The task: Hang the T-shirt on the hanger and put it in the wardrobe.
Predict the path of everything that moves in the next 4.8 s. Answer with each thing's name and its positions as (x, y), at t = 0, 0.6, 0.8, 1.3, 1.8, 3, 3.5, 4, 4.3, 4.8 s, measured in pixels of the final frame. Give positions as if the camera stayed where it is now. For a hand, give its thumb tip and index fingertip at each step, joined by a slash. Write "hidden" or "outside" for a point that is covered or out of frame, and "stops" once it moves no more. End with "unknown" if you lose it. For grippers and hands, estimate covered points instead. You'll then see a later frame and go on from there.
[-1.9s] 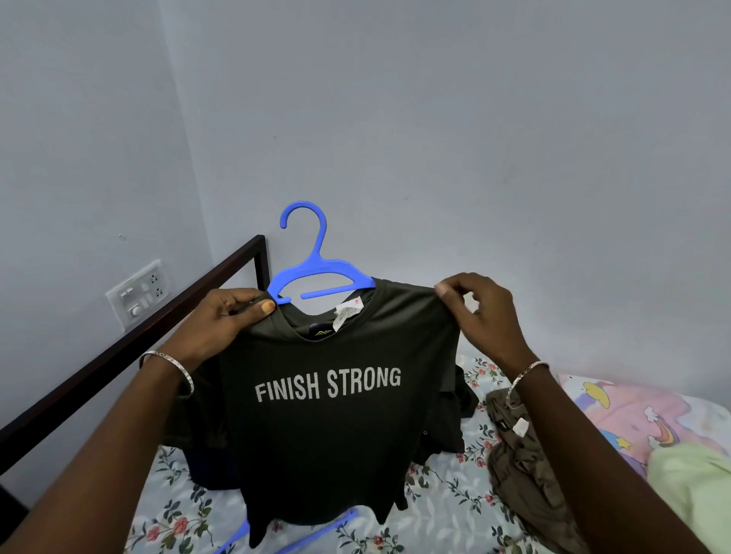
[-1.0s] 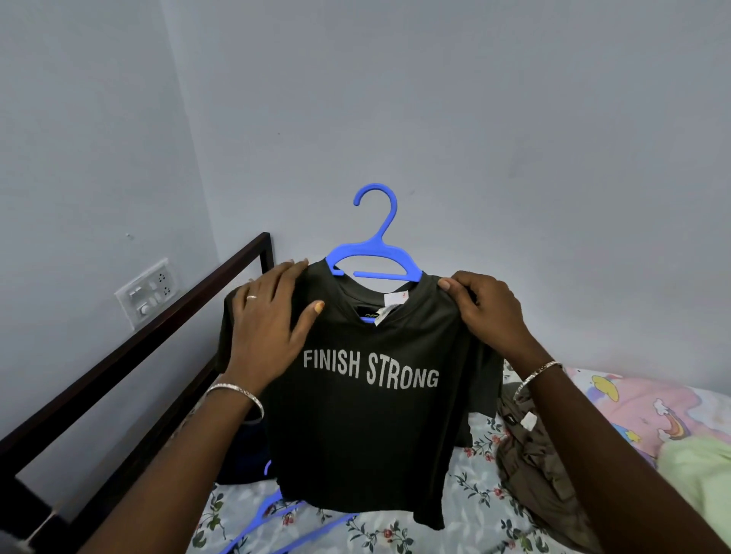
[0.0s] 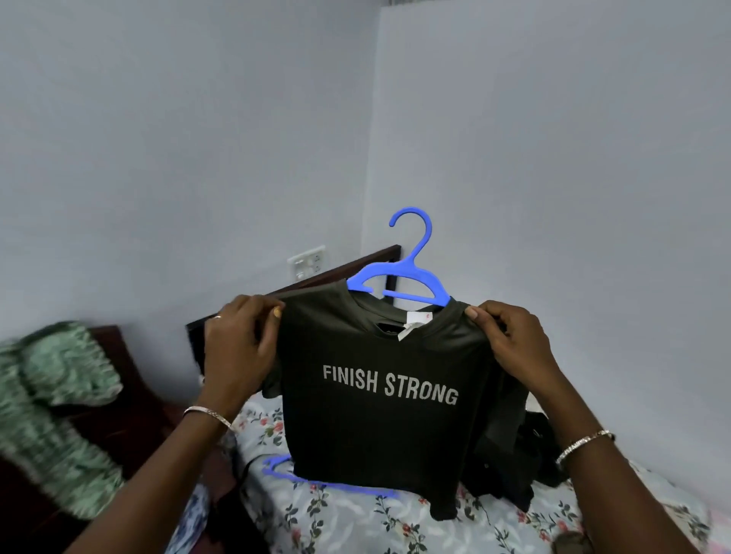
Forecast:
dark green FINISH STRONG T-shirt: (386, 400) outside outside hidden hidden hidden hidden hidden hidden hidden
blue plastic hanger: (402, 270) (74, 408) outside hidden hidden hidden hidden hidden hidden hidden
left hand: (273, 308)/(278, 308) outside outside unknown
right hand: (470, 307)/(477, 332) (248, 400)/(263, 416) (26, 516)/(73, 523) unknown

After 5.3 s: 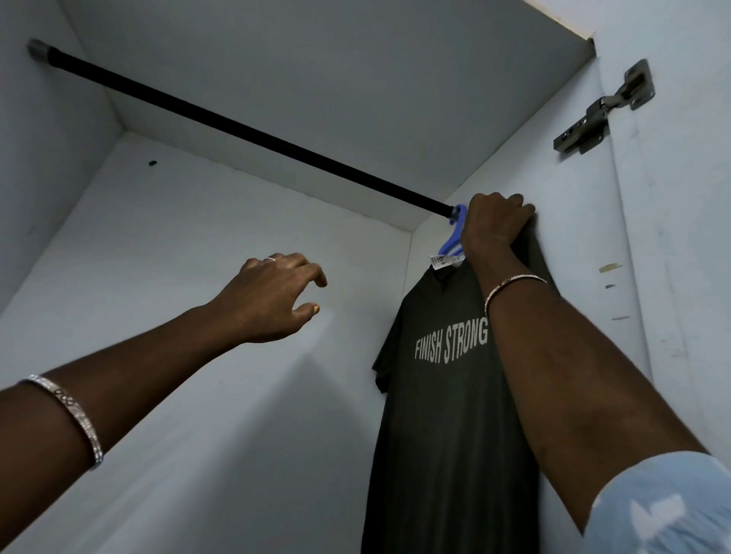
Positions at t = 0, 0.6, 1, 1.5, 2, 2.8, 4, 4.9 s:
dark green FINISH STRONG T-shirt: (455, 406) (455, 437) (455, 437) (455, 437) (455, 437) hidden hidden hidden
left hand: (319, 301)/(325, 276) (313, 342)/(323, 315) (306, 480)/(323, 433) unknown
right hand: (481, 224)/(487, 212) (450, 262)/(455, 261) (454, 377)/(463, 398) unknown

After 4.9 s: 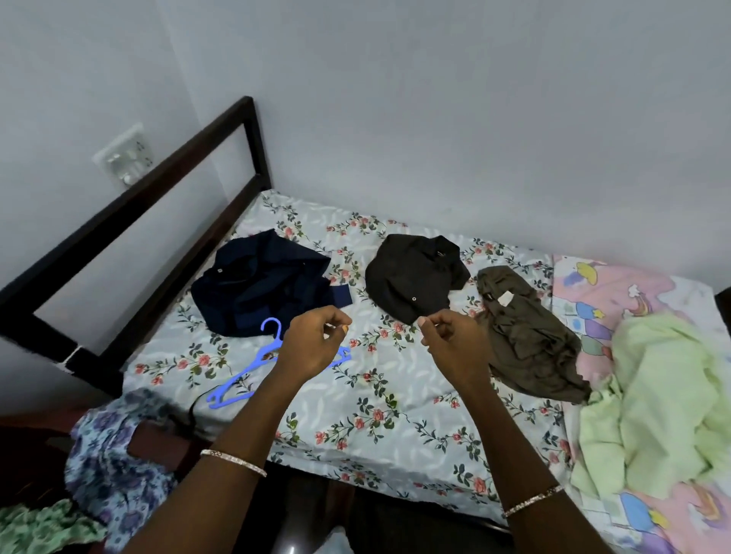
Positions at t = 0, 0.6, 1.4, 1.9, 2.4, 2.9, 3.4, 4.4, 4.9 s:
brown ONE T-shirt: (528, 340) (528, 340) (523, 334) (530, 324) (524, 313) (469, 281) (409, 314) (331, 362) (325, 359)
blue plastic hanger: (263, 363) (263, 363) (263, 363) (263, 363) (263, 363) (263, 363) (263, 363) (278, 350) (280, 332)
left hand: (342, 326)/(348, 325) (443, 286)/(451, 287) (485, 295)/(490, 295) (483, 287)/(488, 286) (501, 263)/(503, 262) (431, 239)/(422, 250) (332, 275)/(347, 260) (240, 373)/(247, 344) (245, 363)/(244, 348)
right hand: (423, 316)/(425, 332) (497, 299)/(496, 312) (509, 319)/(512, 304) (503, 298)/(511, 304) (522, 244)/(523, 253) (509, 209)/(516, 217) (448, 271)/(457, 275) (316, 345)/(315, 336) (315, 326)/(318, 331)

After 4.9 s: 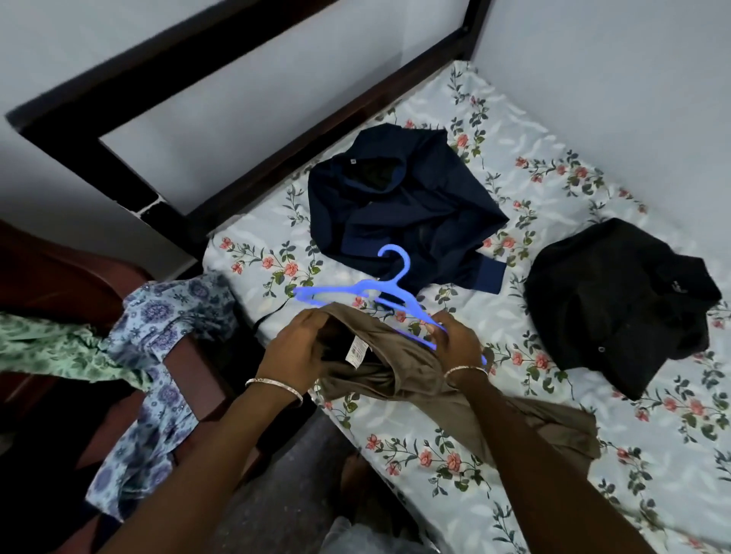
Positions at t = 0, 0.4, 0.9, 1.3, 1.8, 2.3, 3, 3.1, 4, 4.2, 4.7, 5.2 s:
brown ONE T-shirt: (428, 383) (482, 417) (520, 459) outside outside hidden outside outside hidden hidden hidden hidden
blue plastic hanger: (386, 292) (492, 248) (645, 290) outside outside hidden hidden outside hidden hidden hidden hidden
left hand: (322, 356)/(332, 319) (336, 321)/(355, 296) (456, 275)/(476, 251) outside unknown
right hand: (436, 322)/(436, 325) (595, 328)/(582, 327) outside outside unknown

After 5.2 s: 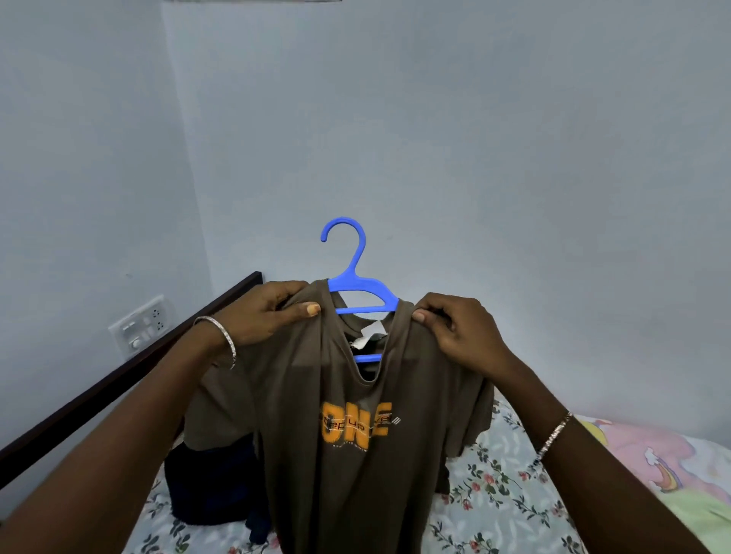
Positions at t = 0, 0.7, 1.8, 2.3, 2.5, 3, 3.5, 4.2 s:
brown ONE T-shirt: (352, 434) (430, 433) outside outside outside outside hidden hidden
blue plastic hanger: (354, 284) (438, 268) (502, 324) (408, 346) (379, 368) outside hidden hidden
left hand: (314, 304)/(318, 310) (320, 301)/(328, 309) (462, 380)/(399, 381) (353, 426)/(332, 438) (304, 467)/(303, 499) unknown
right hand: (422, 310)/(420, 317) (508, 303)/(501, 313) (582, 366)/(572, 360) (572, 362)/(573, 368) (561, 385)/(565, 364) (523, 460)/(529, 463) outside unknown

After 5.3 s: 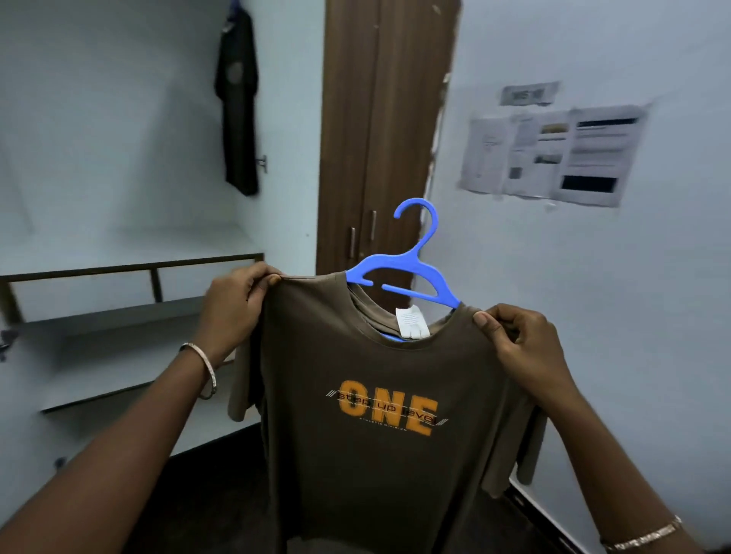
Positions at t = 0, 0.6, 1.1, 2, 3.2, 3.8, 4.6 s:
brown ONE T-shirt: (383, 428) (256, 369) (178, 312) (180, 204) (214, 103) (231, 102) (222, 108)
blue plastic hanger: (405, 264) (248, 225) (169, 177) (159, 98) (199, 3) (216, 17) (207, 23)
left hand: (269, 278)/(278, 279) (147, 245)/(150, 255) (79, 185)/(86, 193) (140, 148)/(127, 127) (157, 58)/(151, 42) (175, 63)/(172, 52) (183, 80)/(182, 73)
right hand: (477, 314)/(479, 330) (306, 254)/(308, 266) (216, 206)/(222, 218) (209, 129)/(212, 134) (234, 14)/(245, 12) (239, 10)/outside (253, 53)/(251, 44)

